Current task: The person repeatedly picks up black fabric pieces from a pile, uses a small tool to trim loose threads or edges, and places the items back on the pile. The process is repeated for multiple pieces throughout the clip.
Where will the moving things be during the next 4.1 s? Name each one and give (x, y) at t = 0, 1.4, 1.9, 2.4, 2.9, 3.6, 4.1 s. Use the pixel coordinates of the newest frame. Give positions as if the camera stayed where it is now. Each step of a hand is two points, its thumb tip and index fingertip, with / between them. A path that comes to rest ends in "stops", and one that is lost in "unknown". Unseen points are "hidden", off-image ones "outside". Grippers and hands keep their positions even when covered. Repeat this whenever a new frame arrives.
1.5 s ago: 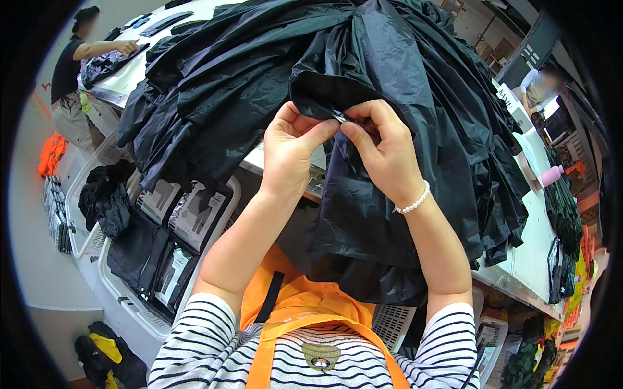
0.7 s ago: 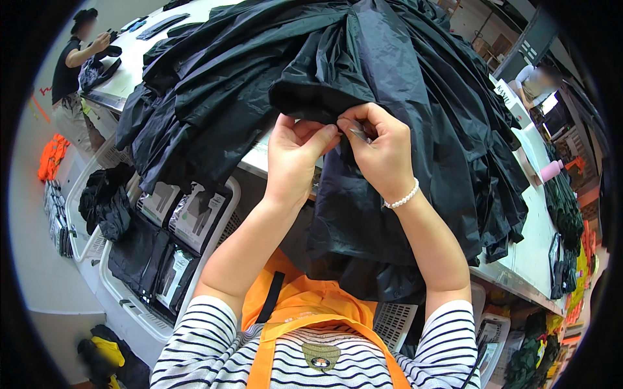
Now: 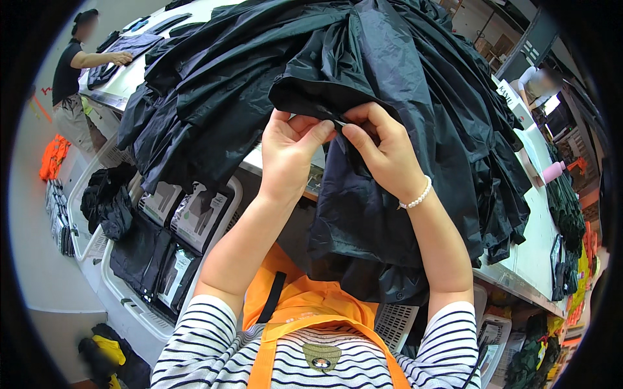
small metal thread snips: (356, 126) (346, 112) (342, 107) (357, 123) (245, 109) (393, 152) (393, 107)
black nylon garment piece: (321, 92) (361, 181) (365, 179) (385, 179) (381, 204) stops
black nylon garment piece: hidden hidden (282, 96) (282, 96) (255, 77) (322, 128) (335, 123)
pile of black nylon garments: (214, 89) (209, 78) (221, 56) (224, 49) (223, 48) (214, 74) (215, 95)
left hand: (328, 123)/(314, 101) (214, 146)/(211, 147) (216, 104)/(215, 83) (215, 80)/(219, 71) (231, 95)/(235, 75) (276, 119)/(282, 94) (341, 126)/(341, 128)
right hand: (345, 129)/(348, 121) (341, 109)/(338, 109) (340, 108)/(337, 107) (359, 123)/(356, 125) (255, 114)/(251, 113) (389, 156)/(376, 149) (367, 117)/(370, 110)

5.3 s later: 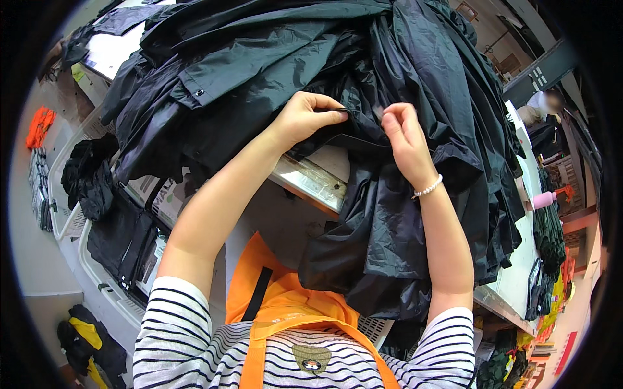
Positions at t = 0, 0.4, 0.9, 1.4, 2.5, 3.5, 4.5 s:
small metal thread snips: (384, 117) (369, 127) (364, 127) (365, 123) (379, 112) (363, 122) (364, 124)
left hand: (343, 117)/(347, 115) (344, 123)/(346, 119) (342, 128)/(346, 120) (342, 130)/(346, 123) (342, 130)/(340, 122) (338, 120)/(337, 113) (339, 123)/(338, 116)
right hand: (382, 114)/(382, 116) (369, 128)/(380, 129) (363, 127)/(375, 129) (354, 126)/(366, 118) (362, 110)/(364, 115) (360, 124)/(365, 122) (354, 121)/(359, 122)

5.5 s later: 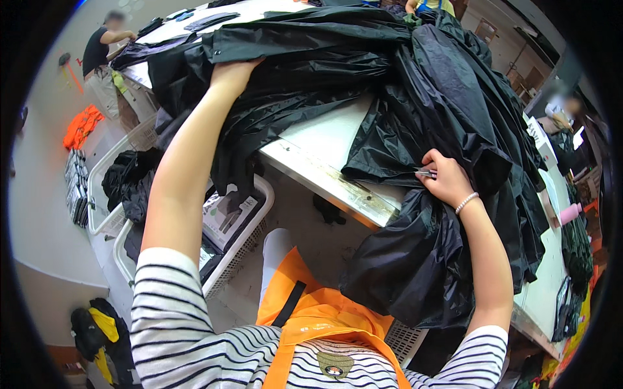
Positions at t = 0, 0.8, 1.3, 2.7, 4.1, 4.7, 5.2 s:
small metal thread snips: (426, 173) (272, 202) (457, 204) (458, 294) (464, 276) (449, 279) (472, 285)
black nylon garment piece: (387, 151) (461, 178) stops
black nylon garment piece: (238, 160) (278, 171) (417, 268) (392, 292) (410, 291) (408, 294) (416, 292)
pile of black nylon garments: (273, 63) (268, 65) (241, 81) stops
left hand: (257, 76)/(268, 57) (279, 120)/(267, 94) (345, 242)/(335, 190) (383, 315)/(403, 249) (434, 282)/(434, 273) (438, 281)/(435, 274) (428, 279)/(437, 270)
right hand: (421, 178)/(428, 166) (291, 197)/(288, 192) (439, 210)/(440, 204) (441, 288)/(440, 291) (455, 278)/(460, 267) (446, 282)/(452, 277) (451, 290)/(450, 284)

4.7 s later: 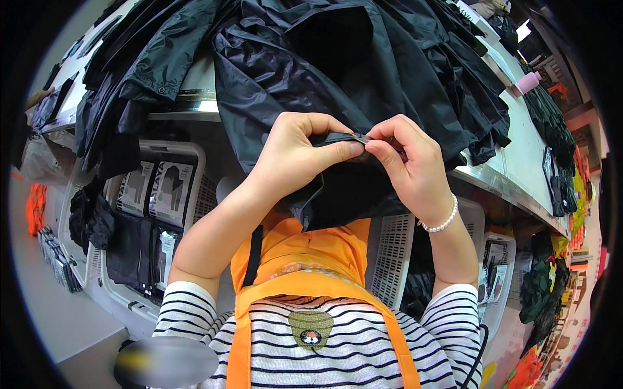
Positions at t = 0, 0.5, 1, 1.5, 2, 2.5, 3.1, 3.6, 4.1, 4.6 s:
small metal thread snips: (372, 142) (410, 142) (411, 157) (398, 157) (405, 155) (401, 168) (395, 148) (386, 142) (428, 178) (409, 190)
black nylon garment piece: (336, 180) (347, 175) (346, 175) (347, 179) (350, 183) (346, 191) (349, 180) (346, 180) (353, 175) (361, 179)
left hand: (356, 149)/(353, 143) (344, 151)/(353, 137) (358, 131)/(355, 143) (363, 142)/(369, 135) (366, 162)/(359, 151) (356, 177)/(352, 169) (361, 147)/(357, 142) (363, 148)/(358, 142) (331, 163)/(331, 150) (333, 197)/(342, 198)
right hand: (367, 145)/(376, 139) (383, 155)/(381, 151) (386, 160)/(389, 145) (382, 156)/(391, 148) (385, 156)/(387, 148) (385, 163)/(389, 164) (388, 156)/(403, 144) (379, 150)/(395, 138) (403, 164)/(403, 158) (397, 198)/(401, 176)

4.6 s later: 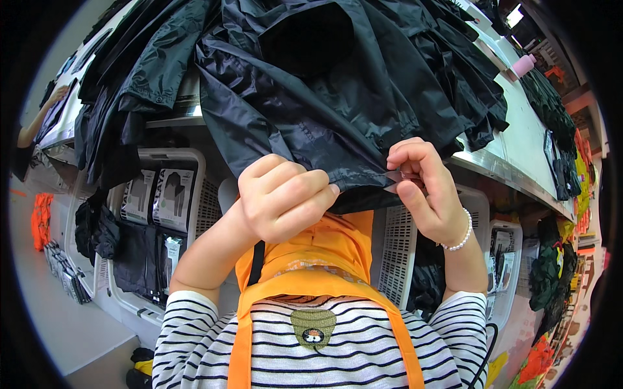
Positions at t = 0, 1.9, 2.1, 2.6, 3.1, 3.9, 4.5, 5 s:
small metal thread snips: (401, 179) (202, 90) (163, 97) (265, 62) (298, 47) (256, 29) (256, 21) (255, 37)
black nylon garment piece: (346, 170) (283, 151) (178, 150) stops
black nylon garment piece: (153, 76) (153, 76) (153, 76) (188, 58) (218, 41) stops
left hand: (323, 191)/(330, 191) (389, 226)/(386, 213) (227, 196)/(223, 190) (148, 117)/(146, 111) (249, 71)/(253, 55) (242, 40)/(250, 50) (230, 39)/(237, 43) (228, 38)/(237, 42)
right hand: (388, 188)/(391, 166) (197, 97)/(198, 81) (164, 114)/(162, 78) (259, 60)/(248, 58) (287, 55)/(287, 48) (244, 42)/(248, 32) (244, 29)/(249, 22) (246, 43)/(260, 35)

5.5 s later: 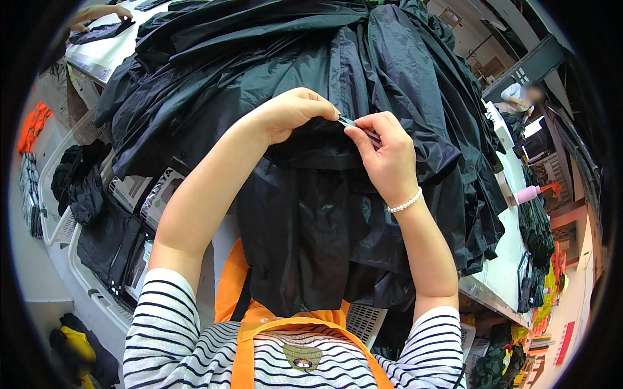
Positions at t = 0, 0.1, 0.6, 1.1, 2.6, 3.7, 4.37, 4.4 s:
small metal thread snips: (358, 129) (361, 129) (372, 165) (383, 162) (370, 129) (351, 150) (266, 126) (270, 126)
black nylon garment piece: (297, 251) (297, 251) (297, 251) (297, 251) (297, 251) (331, 237) (294, 227) (294, 227)
black nylon garment piece: (326, 112) (327, 112) (325, 119) (323, 118) (313, 120) hidden hidden hidden
pile of black nylon garments: (204, 83) (204, 83) (204, 83) (204, 83) (204, 83) (208, 58) stops
left hand: (335, 114)/(339, 120) (334, 116)/(339, 121) (325, 144)/(320, 138) (330, 149)/(336, 142) (349, 161)/(351, 157) (191, 94)/(200, 81) (200, 95)/(204, 87) (201, 94)/(205, 86)
right hand: (348, 130)/(360, 129) (350, 131)/(361, 129) (372, 158)/(375, 152) (359, 164)/(367, 150) (347, 131)/(355, 117) (347, 159)/(359, 153) (277, 122)/(272, 116) (277, 121)/(269, 111)

